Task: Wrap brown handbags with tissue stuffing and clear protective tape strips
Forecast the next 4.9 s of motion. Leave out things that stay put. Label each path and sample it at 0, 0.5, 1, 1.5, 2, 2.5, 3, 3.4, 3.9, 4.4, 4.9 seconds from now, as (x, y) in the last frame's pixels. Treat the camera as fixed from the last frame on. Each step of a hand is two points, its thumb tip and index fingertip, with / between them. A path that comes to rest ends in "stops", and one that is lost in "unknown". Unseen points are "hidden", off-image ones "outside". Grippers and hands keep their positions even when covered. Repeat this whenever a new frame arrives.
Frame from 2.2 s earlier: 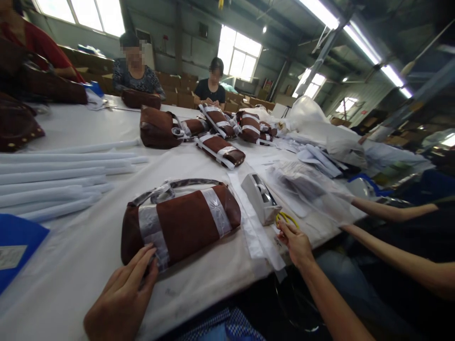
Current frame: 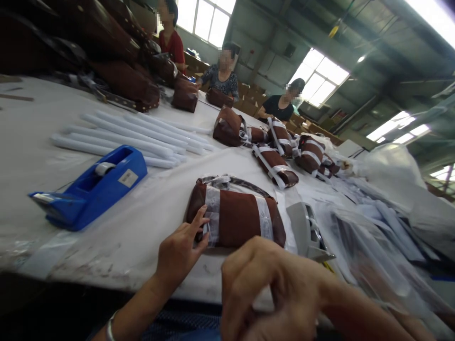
brown handbag with white protective strips: (236, 217) (236, 217) (236, 217) (236, 217) (240, 218) (236, 219) (208, 226) (189, 259) (193, 242) (195, 240) (193, 237)
left hand: (204, 233)/(204, 207) (203, 233)/(200, 207) (204, 234)/(200, 207) (205, 234)/(206, 209) (211, 235)/(222, 219) (194, 210)/(173, 187) (135, 216)/(132, 198) (101, 217)/(82, 199) (185, 241)/(187, 211) (194, 232)/(197, 204) (184, 222)/(185, 198)
right hand: outside/(218, 318) (210, 222)/(213, 220) (209, 221)/(215, 213) (223, 179)/(223, 171) (253, 208)/(256, 192) (282, 214)/(294, 201) (266, 206)/(264, 194) (242, 202)/(242, 193) (199, 255)/(202, 221) (202, 252)/(203, 220) (209, 232)/(215, 203)

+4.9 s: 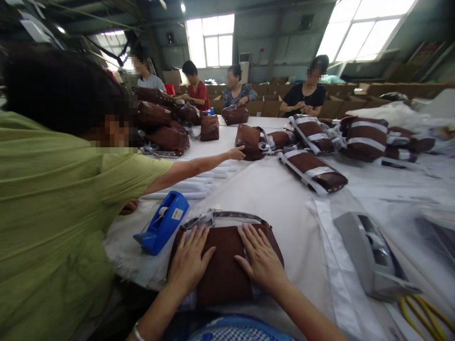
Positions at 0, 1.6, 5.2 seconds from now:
brown handbag with white protective strips: (226, 260) (225, 250) (332, 119)
left hand: (216, 249)/(214, 228) (189, 251)/(184, 234) (183, 152)/(180, 150)
right hand: (237, 256)/(238, 230) (265, 246)/(270, 228) unknown

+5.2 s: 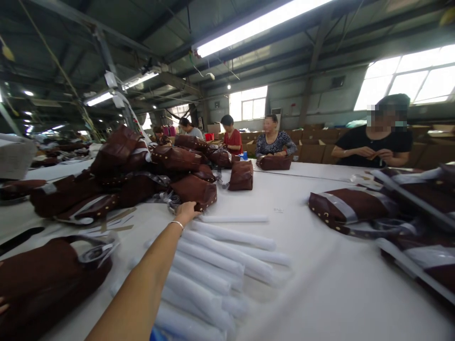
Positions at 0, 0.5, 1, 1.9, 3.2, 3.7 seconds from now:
left hand: (201, 208)/(198, 203) (251, 206)/(235, 190) unknown

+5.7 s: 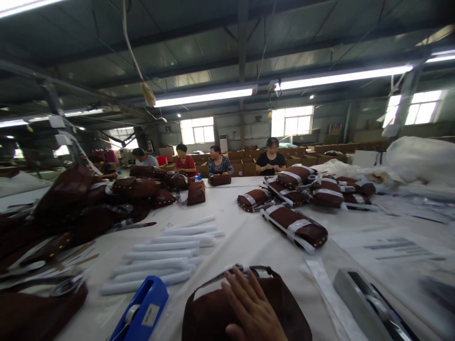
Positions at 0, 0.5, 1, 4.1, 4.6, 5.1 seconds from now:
brown handbag with gold studs: (245, 313) (245, 307) (243, 329) (241, 315) (242, 306) outside
right hand: (228, 328)/(226, 288) (216, 325)/(211, 297) outside/(215, 313) unknown

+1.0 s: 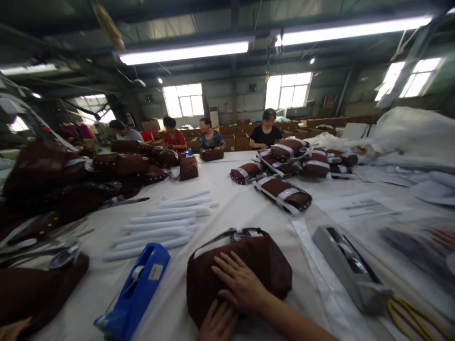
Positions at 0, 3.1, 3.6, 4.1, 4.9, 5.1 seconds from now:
brown handbag with gold studs: (238, 277) (236, 267) (237, 261) (236, 288) (233, 290) (231, 289)

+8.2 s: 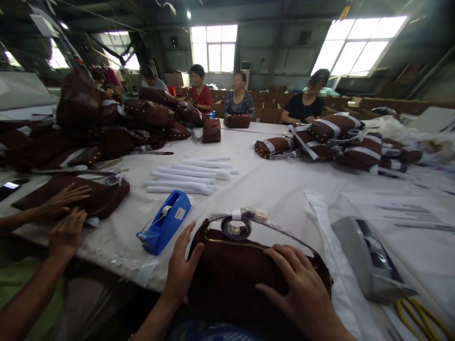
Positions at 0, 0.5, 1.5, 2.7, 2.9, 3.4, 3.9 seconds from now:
brown handbag with gold studs: (252, 277) (265, 272) (263, 275) (249, 277) (260, 286) (266, 284) (260, 283)
left hand: (200, 246)/(195, 228) (204, 239)/(204, 227) (212, 234)/(216, 223) (207, 252)/(212, 252) (196, 283)/(214, 295) (223, 273)/(228, 274) (221, 281)/(221, 277)
right hand: (261, 278)/(266, 250) (250, 284)/(238, 272) (217, 245)/(216, 246) (258, 270)/(253, 246) (270, 301)/(262, 285) (278, 316)/(264, 308) (338, 290)/(338, 244)

